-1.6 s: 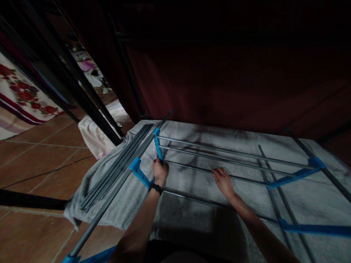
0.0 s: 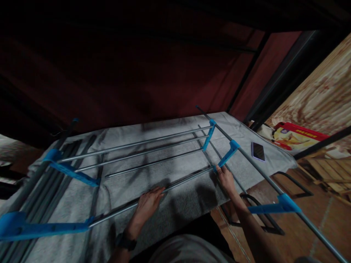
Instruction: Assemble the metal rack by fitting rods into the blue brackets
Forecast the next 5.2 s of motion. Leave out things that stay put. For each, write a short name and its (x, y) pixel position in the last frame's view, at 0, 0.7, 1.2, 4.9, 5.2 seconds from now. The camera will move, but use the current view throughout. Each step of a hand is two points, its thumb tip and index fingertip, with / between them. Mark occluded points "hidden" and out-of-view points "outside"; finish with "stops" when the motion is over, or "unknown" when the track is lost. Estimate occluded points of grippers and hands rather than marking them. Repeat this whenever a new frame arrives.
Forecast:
left hand: (162, 195)/(167, 189) (158, 197)/(163, 192) (157, 196)/(161, 192) (108, 177)/(107, 176) (108, 184)/(107, 177)
right hand: (218, 166)/(216, 171) (213, 165)/(212, 168) (212, 165)/(211, 169) (154, 155)/(159, 155) (155, 155)/(160, 154)

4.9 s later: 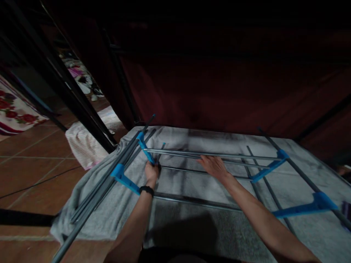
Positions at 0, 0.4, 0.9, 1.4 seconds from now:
right hand: (198, 160)/(201, 161) (198, 160)/(202, 161) (199, 166)/(196, 163) (192, 173)/(191, 172)

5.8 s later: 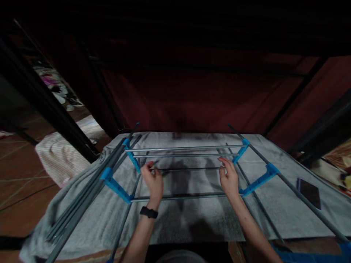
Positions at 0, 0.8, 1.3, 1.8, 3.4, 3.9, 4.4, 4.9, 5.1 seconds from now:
left hand: (153, 169)/(151, 163) (130, 138)/(133, 145) (133, 137)/(134, 145) (135, 137)/(135, 145) unknown
right hand: (222, 169)/(217, 161) (187, 151)/(185, 148) stops

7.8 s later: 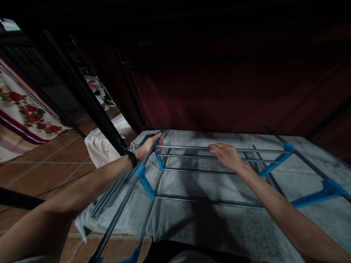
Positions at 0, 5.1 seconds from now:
left hand: (162, 134)/(161, 146) (164, 131)/(164, 139)
right hand: (212, 151)/(209, 148) (279, 144)/(279, 146)

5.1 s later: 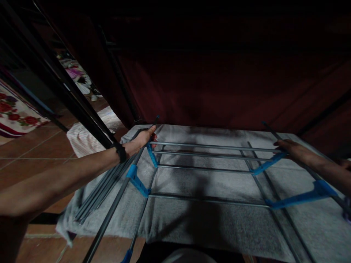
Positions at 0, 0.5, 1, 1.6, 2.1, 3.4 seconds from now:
left hand: (157, 127)/(157, 136) (154, 125)/(158, 132) (151, 125)/(158, 133) (182, 144)/(181, 138) (191, 151)/(183, 153) (191, 145)/(183, 147)
right hand: (276, 142)/(275, 145) (282, 138)/(275, 141) (287, 135)/(278, 140) (283, 140)/(283, 146) (277, 139)/(274, 147) (273, 139)/(274, 145)

